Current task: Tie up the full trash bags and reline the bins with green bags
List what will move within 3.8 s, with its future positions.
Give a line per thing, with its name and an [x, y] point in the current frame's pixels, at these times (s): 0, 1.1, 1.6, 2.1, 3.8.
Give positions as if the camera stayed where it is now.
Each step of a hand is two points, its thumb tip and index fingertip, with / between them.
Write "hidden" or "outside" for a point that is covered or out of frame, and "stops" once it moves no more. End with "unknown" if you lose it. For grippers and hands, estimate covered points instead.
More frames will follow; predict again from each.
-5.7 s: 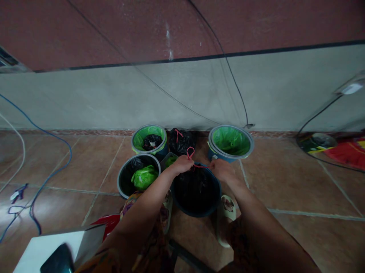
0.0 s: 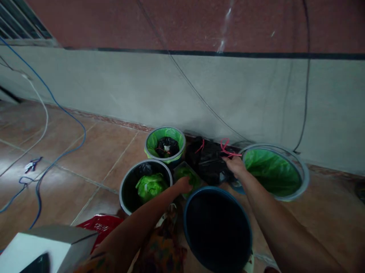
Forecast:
black trash bag with red drawstring: [214, 162] [219, 170] stops
gray plastic bin rim ring: [274, 171] [288, 187] [277, 183] [279, 178] [355, 196]
right hand: [223, 156]/[225, 155] [275, 166]/[277, 151] [264, 172]/[264, 173] [271, 158]/[265, 157] [322, 181]/[311, 178]

